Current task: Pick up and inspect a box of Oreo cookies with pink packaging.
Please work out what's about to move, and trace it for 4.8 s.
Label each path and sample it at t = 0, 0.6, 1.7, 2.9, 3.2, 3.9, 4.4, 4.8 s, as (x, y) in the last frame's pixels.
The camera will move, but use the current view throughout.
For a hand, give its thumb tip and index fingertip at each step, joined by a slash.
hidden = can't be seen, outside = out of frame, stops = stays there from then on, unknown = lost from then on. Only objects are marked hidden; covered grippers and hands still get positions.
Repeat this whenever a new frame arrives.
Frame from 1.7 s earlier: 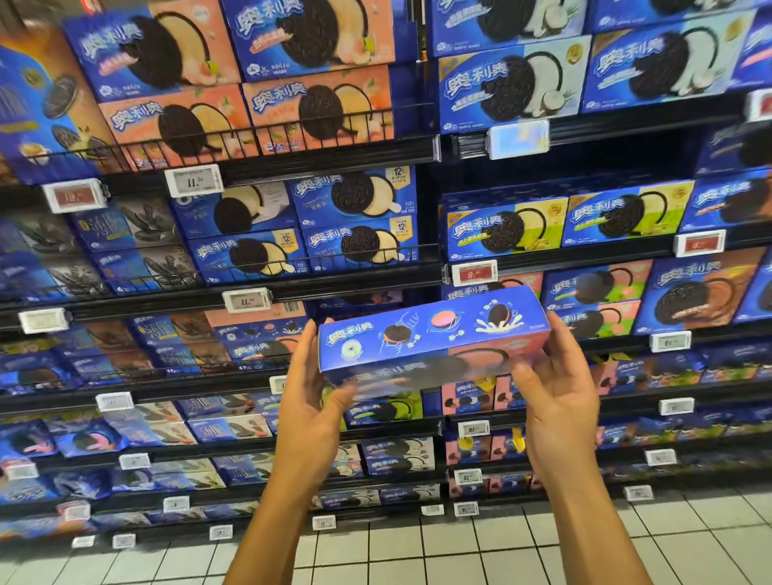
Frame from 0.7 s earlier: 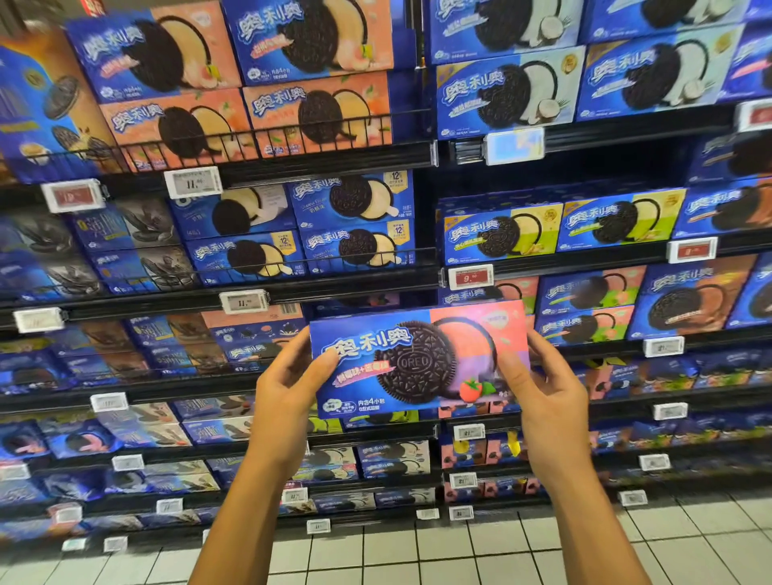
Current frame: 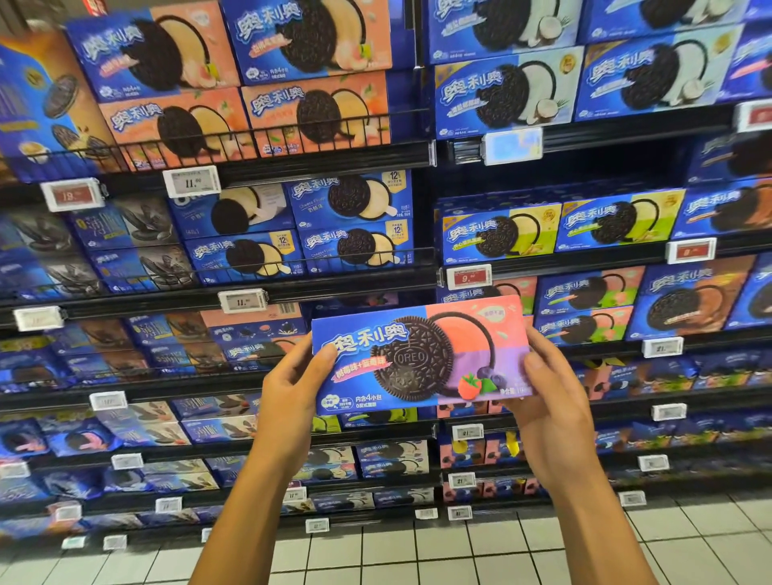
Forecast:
pink and blue Oreo box: (421, 355) (421, 337) (377, 368) (413, 344) (415, 334) (414, 333) (415, 328) (451, 329)
left hand: (332, 351)/(335, 332) (412, 350)/(397, 321) (300, 355)/(368, 333) (338, 375)/(325, 312) (337, 368)/(320, 305) (321, 303)/(341, 337) (317, 289)/(349, 296) (437, 325)/(425, 255)
right hand: (518, 360)/(513, 327) (427, 379)/(487, 314) (471, 351)/(452, 342) (493, 358)/(506, 311) (498, 361)/(518, 308) (506, 287)/(485, 313) (501, 314)/(482, 313) (466, 324)/(445, 321)

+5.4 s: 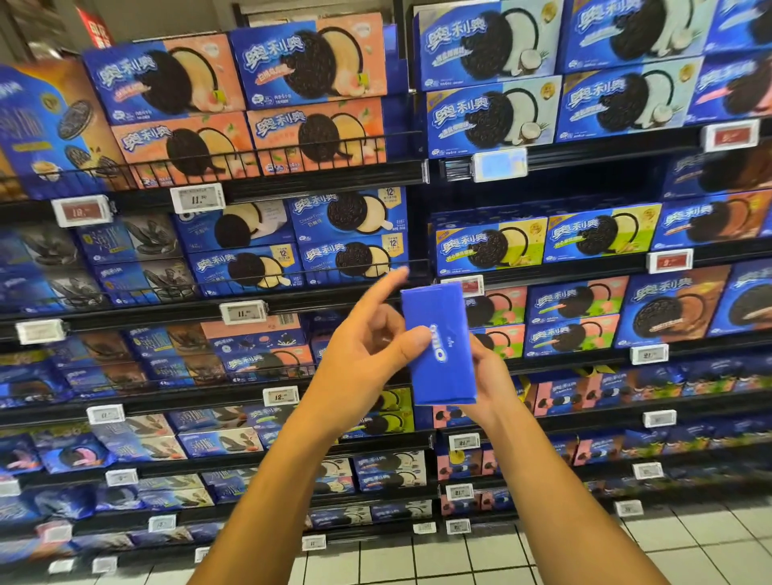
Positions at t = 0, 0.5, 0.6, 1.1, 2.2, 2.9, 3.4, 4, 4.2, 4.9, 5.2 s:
pink and blue Oreo box: (439, 344) (400, 314) (398, 313) (394, 316) (379, 322) (365, 371) (368, 364) (365, 335) (365, 331) stops
left hand: (423, 335)/(412, 271) (311, 335)/(340, 333) (320, 334)/(350, 334) (336, 314)/(362, 313) (380, 315)/(378, 299) (277, 377)/(310, 364) (296, 358)/(310, 359) (316, 329)/(323, 336) (315, 322)/(318, 329) (330, 324)/(318, 319) (330, 326)/(308, 320)
right hand: (459, 335)/(440, 331) (454, 288)/(470, 258) (414, 299)/(456, 245) (371, 351)/(435, 252) (400, 327)/(412, 305) (406, 369)/(429, 333) (399, 369)/(418, 345) (385, 329)/(400, 317) (385, 322)/(395, 321) (388, 317)/(400, 316) (387, 316)/(399, 315)

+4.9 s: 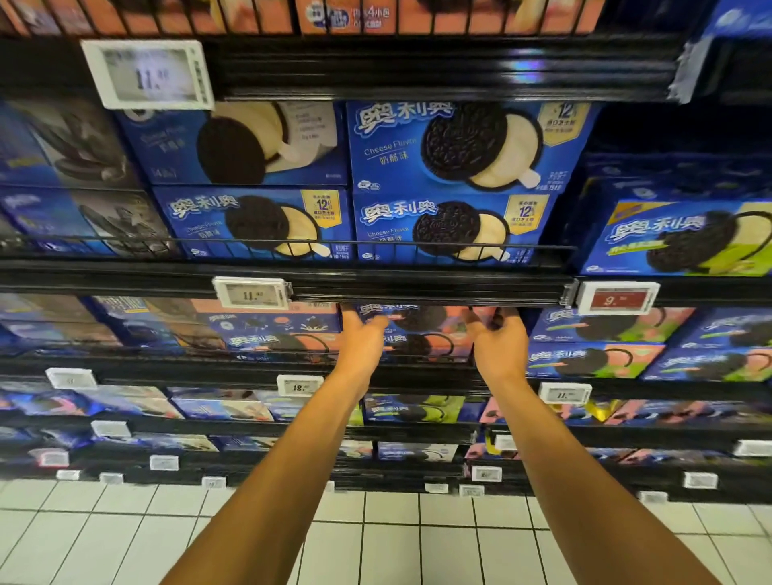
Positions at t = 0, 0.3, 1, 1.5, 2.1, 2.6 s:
left hand: (384, 316)/(363, 299) (386, 322)/(349, 301) (367, 339)/(352, 307) (312, 345)/(295, 322) (207, 327)/(166, 303) (221, 325)/(187, 301)
right hand: (469, 310)/(482, 307) (468, 309)/(482, 305) (458, 312)/(472, 313) (466, 330)/(473, 329) (433, 326)/(464, 324) (442, 321)/(466, 314)

